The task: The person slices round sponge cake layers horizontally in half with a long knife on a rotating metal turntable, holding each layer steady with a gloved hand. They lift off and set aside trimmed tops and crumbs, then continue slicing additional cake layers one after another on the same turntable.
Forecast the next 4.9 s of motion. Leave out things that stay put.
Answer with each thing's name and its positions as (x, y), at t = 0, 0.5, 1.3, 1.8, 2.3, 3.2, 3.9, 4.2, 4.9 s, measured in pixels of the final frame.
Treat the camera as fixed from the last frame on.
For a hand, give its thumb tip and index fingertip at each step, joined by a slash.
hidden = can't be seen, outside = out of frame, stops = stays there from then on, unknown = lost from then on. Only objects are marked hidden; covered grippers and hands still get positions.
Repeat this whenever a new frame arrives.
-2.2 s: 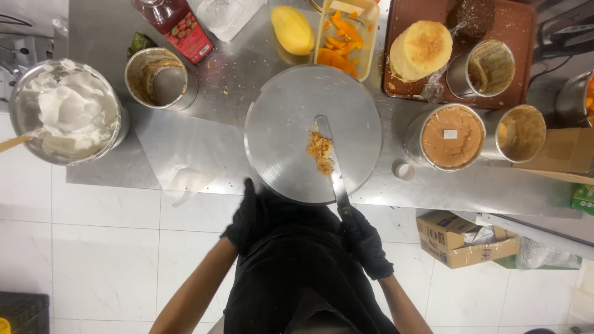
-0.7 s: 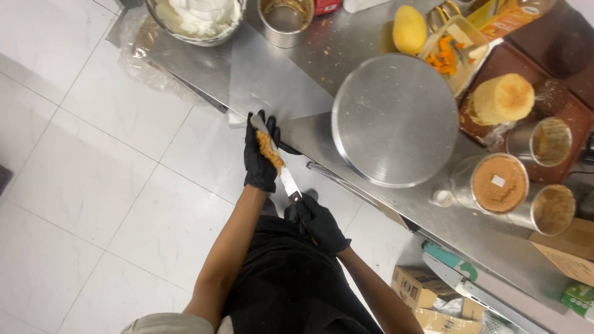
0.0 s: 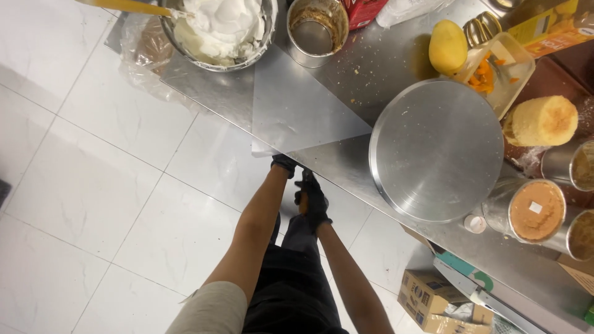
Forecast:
long knife with wooden handle: (305, 181) (312, 194) (508, 229) (475, 167) (474, 218) (443, 200) (437, 175) (429, 198) (428, 211)
round metal turntable: (436, 150) (436, 150) (436, 150) (436, 150) (436, 150) (436, 150) (419, 150) stops
round yellow sponge cake: (544, 121) (544, 121) (544, 121) (475, 112) (489, 143) (470, 160) (468, 152) (460, 150) (452, 147)
left hand: (299, 144)/(293, 132) (281, 164)/(280, 158) (546, 99)/(546, 96) (505, 104)/(484, 91) (481, 140)/(468, 119) (476, 169)/(509, 140) (476, 160)/(503, 127) (473, 152)/(497, 121) (481, 150)/(502, 117)
right hand: (304, 184)/(298, 180) (315, 222)/(318, 209) (484, 263)/(493, 243) (452, 195)/(467, 182) (468, 263)/(474, 237) (445, 239)/(436, 220) (439, 218)/(431, 199) (432, 240)/(430, 219) (439, 248)/(432, 227)

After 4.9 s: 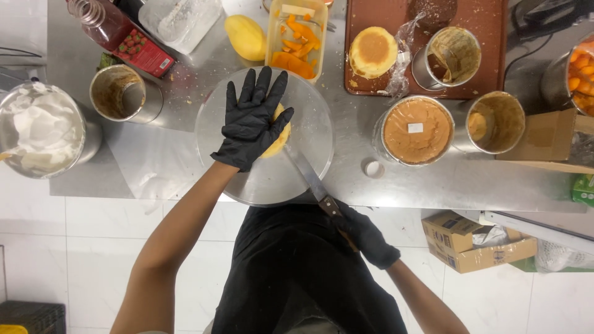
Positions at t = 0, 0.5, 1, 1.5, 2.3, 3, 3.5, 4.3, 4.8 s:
long knife with wooden handle: (312, 183) (306, 185) (291, 158) (288, 166) (291, 172) (251, 179) (340, 152) (391, 153) (436, 209)
round yellow sponge cake: (264, 128) (263, 126) (264, 131) (271, 134) (279, 135) (286, 123) (281, 121) (346, 65) (371, 47)
left hand: (291, 115)/(285, 76) (283, 105)/(254, 73) (294, 133)/(291, 89) (294, 119)/(255, 79) (260, 136)/(247, 123) (215, 148)/(237, 132) (246, 132)/(244, 122) (334, 58)/(335, 53) (363, 51)/(360, 54)
right hand: (333, 213)/(328, 193) (323, 213)/(319, 192) (317, 185)/(311, 170) (301, 194)/(295, 177) (305, 196)/(304, 177) (297, 207)/(289, 199) (348, 180)/(352, 151) (372, 200)/(384, 176) (411, 238)/(425, 224)

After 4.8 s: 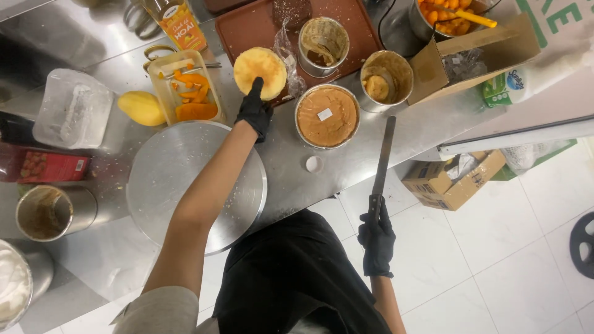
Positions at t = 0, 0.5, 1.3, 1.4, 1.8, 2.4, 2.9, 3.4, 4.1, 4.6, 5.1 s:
long knife with wooden handle: (380, 181) (367, 171) (371, 114) (327, 105) (251, 120) (131, 186) (102, 254) (189, 136) (217, 119) (316, 73) (139, 153)
round yellow sponge cake: (260, 73) (251, 84) stops
round metal pan with brown-topped cake: (327, 116) (322, 116) (266, 133) (231, 155) (185, 191) (208, 182) (180, 196) (191, 184) (199, 190) stops
clear plastic wrap with white label: (325, 114) (320, 114) (249, 136) (208, 163) (158, 207) (172, 196) (131, 306) (126, 254) (73, 208) (80, 207) (80, 207)
left hand: (260, 78)/(262, 80) (309, 123)/(302, 118) (252, 160)/(252, 151) (228, 186)/(225, 176) (198, 222)/(192, 220) (220, 230)/(205, 219) (109, 273)/(144, 246) (107, 248)/(115, 237) (120, 192)/(89, 174) (232, 206)/(175, 170) (231, 209)/(168, 171)
right hand: (371, 216)/(378, 198) (362, 207)/(366, 187) (326, 175)/(332, 162) (296, 181)/(305, 162) (253, 195)/(255, 181) (184, 245)/(176, 230) (181, 285)/(167, 263) (228, 175)/(227, 156) (293, 159)/(276, 135) outside (132, 104)/(136, 101)

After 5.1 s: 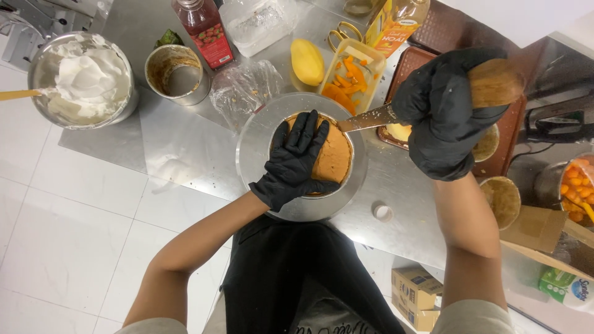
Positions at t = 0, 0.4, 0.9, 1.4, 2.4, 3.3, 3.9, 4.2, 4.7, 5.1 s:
long knife with wooden handle: (390, 113) (353, 124) (373, 141) (357, 129) (369, 136) (348, 123) (347, 137) (351, 133) (358, 145) (340, 136)
round metal pan with brown-topped cake: (312, 154) (312, 154) (311, 155) (308, 158) (307, 163) (301, 158) (305, 155) (307, 156) (314, 156) (302, 162)
left hand: (330, 188)/(322, 122) (331, 189)/(323, 122) (334, 182)/(320, 121) (334, 183)/(331, 127) (332, 182)/(325, 126) (329, 178)/(326, 127) (335, 175)/(318, 126) (330, 184)/(333, 133) (343, 174)/(328, 127) (327, 182)/(320, 130)
right hand: (450, 86)/(441, 82) (364, 99)/(368, 97) (395, 114)/(406, 111) (383, 101)/(390, 100) (402, 117)/(403, 119) (380, 98)/(390, 109) (359, 103)/(367, 110) (375, 102)/(389, 100) (374, 103)/(386, 107) (357, 114)/(363, 118)

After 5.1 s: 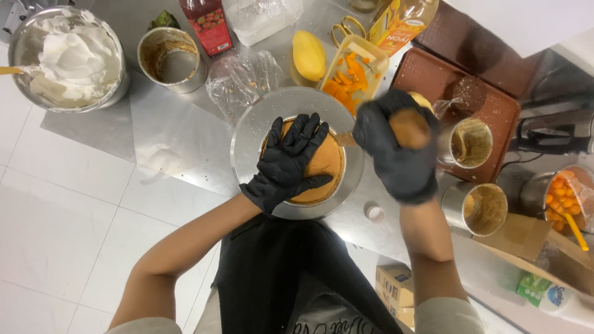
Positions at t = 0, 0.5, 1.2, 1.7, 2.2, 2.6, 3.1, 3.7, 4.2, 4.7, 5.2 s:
long knife with wooden handle: (351, 138) (371, 150) (347, 136) (366, 157) (366, 150) (369, 135) (372, 155) (367, 152) (364, 152) (373, 155) (462, 201)
left hand: (328, 183)/(324, 129) (333, 174)/(319, 122) (327, 192)/(326, 138) (333, 183)/(317, 131) (334, 182)/(317, 131) (329, 182)/(321, 127) (338, 178)/(317, 127) (334, 184)/(328, 129) (342, 175)/(325, 124) (334, 189)/(333, 136) (330, 209)/(332, 168)
right hand: (370, 117)/(375, 122) (395, 139)/(406, 132) (372, 113)/(376, 118) (384, 134)/(393, 136) (398, 152)/(401, 149) (399, 111)/(410, 118) (381, 110)/(388, 116) (394, 137)/(401, 133) (386, 108)/(393, 108) (413, 128)/(416, 140) (477, 167)/(492, 164)

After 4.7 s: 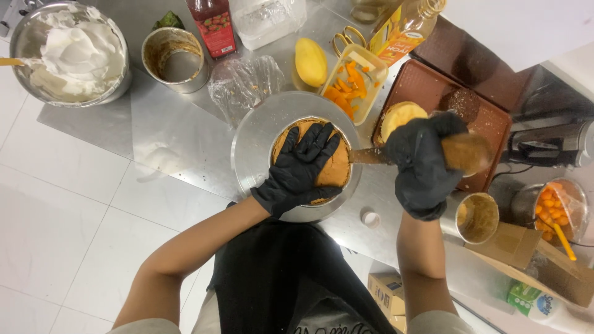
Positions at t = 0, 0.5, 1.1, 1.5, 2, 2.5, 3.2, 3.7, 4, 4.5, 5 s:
long knife with wooden handle: (379, 156) (463, 202) (380, 237) (342, 145) (335, 136) (391, 184) (431, 140) (391, 199) (410, 189) (418, 159) (407, 192)
round metal pan with brown-topped cake: (311, 161) (308, 161) (325, 156) (308, 148) (306, 146) (305, 150) (317, 130) (321, 134) stops
left hand: (335, 189)/(335, 137) (331, 208)/(335, 168) (294, 111)/(301, 111) (302, 144)/(287, 109) (298, 146)/(280, 109) (315, 174)/(334, 148) (338, 120)/(331, 113) (349, 153)/(346, 122) (349, 125)/(329, 108) (340, 143)/(339, 129) (342, 144)/(331, 114)
right hand: (419, 130)/(421, 142) (479, 170)/(494, 167) (359, 180)/(365, 166) (318, 156)/(343, 145) (318, 155)/(332, 132) (319, 152)/(342, 143) (337, 123)/(351, 102) (342, 146)/(353, 155) (345, 133)/(364, 131) (341, 126)/(353, 95) (344, 146)/(356, 149)

